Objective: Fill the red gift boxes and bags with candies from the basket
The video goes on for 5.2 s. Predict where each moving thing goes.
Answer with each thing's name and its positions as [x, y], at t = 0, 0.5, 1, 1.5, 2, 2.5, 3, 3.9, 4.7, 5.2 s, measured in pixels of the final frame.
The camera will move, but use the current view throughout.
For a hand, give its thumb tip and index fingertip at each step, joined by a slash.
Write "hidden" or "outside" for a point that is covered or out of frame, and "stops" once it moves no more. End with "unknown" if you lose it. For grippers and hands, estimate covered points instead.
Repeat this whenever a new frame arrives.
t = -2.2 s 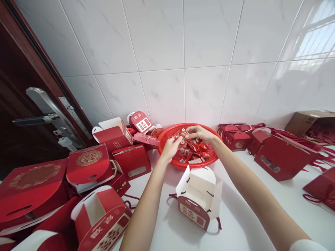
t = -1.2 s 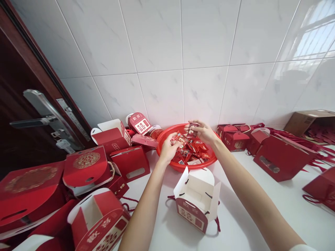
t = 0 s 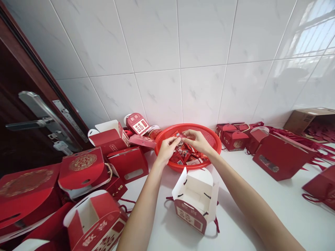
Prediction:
bunch of dark red patterned candy packets: [178, 141] [176, 141] [174, 141] [174, 142] [175, 141] [178, 138] [179, 141] [180, 142] [182, 145] [189, 148]
left hand: [183, 137]/[182, 141] [178, 134]/[177, 138] [177, 134]/[176, 138] [177, 135]/[176, 139] [177, 135]/[177, 139] [181, 137]/[180, 137] [176, 138]/[175, 133] [181, 137]/[178, 134] [182, 133]/[180, 138] [186, 138]/[187, 136]
right hand: [181, 137]/[182, 137] [178, 159]/[173, 158] [179, 154]/[175, 149] [184, 160]/[178, 161] [184, 145]/[191, 148] [181, 137]/[178, 140] [181, 142]/[181, 139] [183, 138]/[182, 132] [183, 140]/[185, 139] [191, 131]/[191, 136]

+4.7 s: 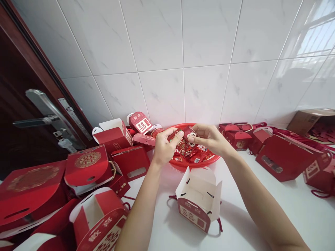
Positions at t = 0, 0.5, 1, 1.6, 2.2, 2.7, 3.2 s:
bunch of dark red patterned candy packets: [186, 144] [193, 147] [199, 145] [210, 143] [218, 140] [219, 140] [202, 191]
small red wrapped candy: hidden hidden hidden hidden [189, 146] [195, 156] hidden
left hand: [186, 132]/[184, 137] [191, 137]/[191, 134] [198, 140]/[194, 132] [183, 164]/[185, 163] [197, 153]/[193, 148] [205, 159]/[200, 159] [178, 184]/[184, 181]
right hand: [188, 139]/[189, 138] [196, 130]/[195, 135] [202, 134]/[203, 138] [212, 135]/[210, 138] [220, 131]/[217, 135] [218, 131]/[217, 134] [203, 172]/[202, 178]

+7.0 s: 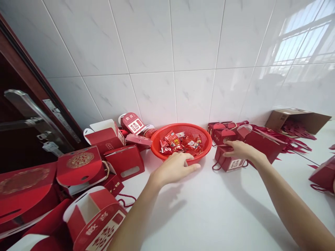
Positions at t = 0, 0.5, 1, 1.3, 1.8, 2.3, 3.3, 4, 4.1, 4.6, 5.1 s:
small red gift box with cord handles: [230, 158] [232, 146] stops
red floral paper gift bag: [139, 140] [139, 140] [139, 140] [139, 140] [143, 142] [145, 131] [185, 183] stops
left hand: [201, 165]/[195, 165] [174, 149]/[170, 145] [125, 134]/[126, 130] [127, 142]/[131, 139] [139, 142]/[138, 134] [146, 132]/[145, 118] [176, 169]/[176, 173] [180, 160]/[181, 158] [178, 163]/[182, 160] [179, 164]/[183, 166] [180, 141]/[185, 139]
right hand: [224, 152]/[223, 146] [227, 141]/[228, 138] [224, 141]/[227, 138] [220, 136]/[223, 130] [156, 153]/[148, 146] [157, 134]/[147, 132] [186, 145]/[183, 143] [182, 149]/[190, 147] [182, 143]/[191, 143] [184, 130]/[189, 136] [189, 129]/[189, 131]

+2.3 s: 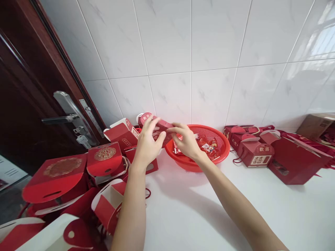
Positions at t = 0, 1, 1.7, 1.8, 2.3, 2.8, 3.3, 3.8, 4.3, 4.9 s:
red floral paper gift bag: [163, 130] [202, 188] stops
red snack packet with yellow print: hidden hidden hidden hidden [203, 132] [207, 131] [203, 131] [206, 131] [195, 135] [192, 138]
left hand: [164, 131]/[162, 118] [192, 172]/[191, 176] [194, 163]/[195, 160] [192, 165]/[196, 162] [193, 166]/[197, 169] [194, 143]/[200, 141] [199, 137]/[196, 139] [194, 140]/[194, 140] [192, 135]/[191, 134] [191, 134]/[189, 135]
right hand: [173, 134]/[164, 132] [202, 147]/[198, 145] [197, 151]/[205, 150] [197, 145]/[207, 146] [200, 132]/[204, 138] [205, 131]/[205, 133] [201, 134]/[200, 134] [203, 134]/[203, 132] [202, 133]/[201, 137] [209, 163]/[207, 159]

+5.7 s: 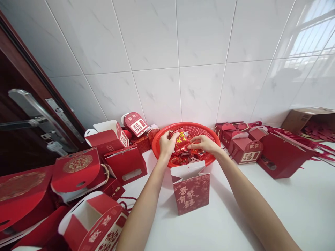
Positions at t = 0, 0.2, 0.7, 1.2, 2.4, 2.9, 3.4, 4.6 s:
left hand: [179, 132]/[177, 135] [178, 132]/[177, 136] [179, 135]/[177, 139] [182, 138]/[180, 141] [179, 135]/[178, 133] stops
right hand: [187, 148]/[190, 146] [190, 143]/[193, 144] [189, 141]/[188, 144] [195, 162]/[188, 151] [195, 145]/[193, 145] [197, 144]/[193, 139] [200, 164]/[190, 164] [194, 129]/[194, 139]

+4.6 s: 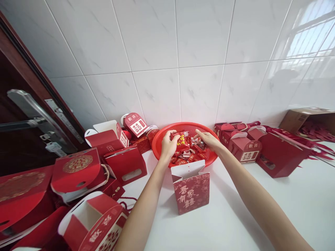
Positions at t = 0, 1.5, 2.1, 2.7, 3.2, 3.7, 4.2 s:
red snack packet with yellow print: [181, 140] [175, 136] [170, 134] stops
left hand: [177, 135]/[177, 132] [172, 132]/[170, 128] [166, 131]/[165, 129] stops

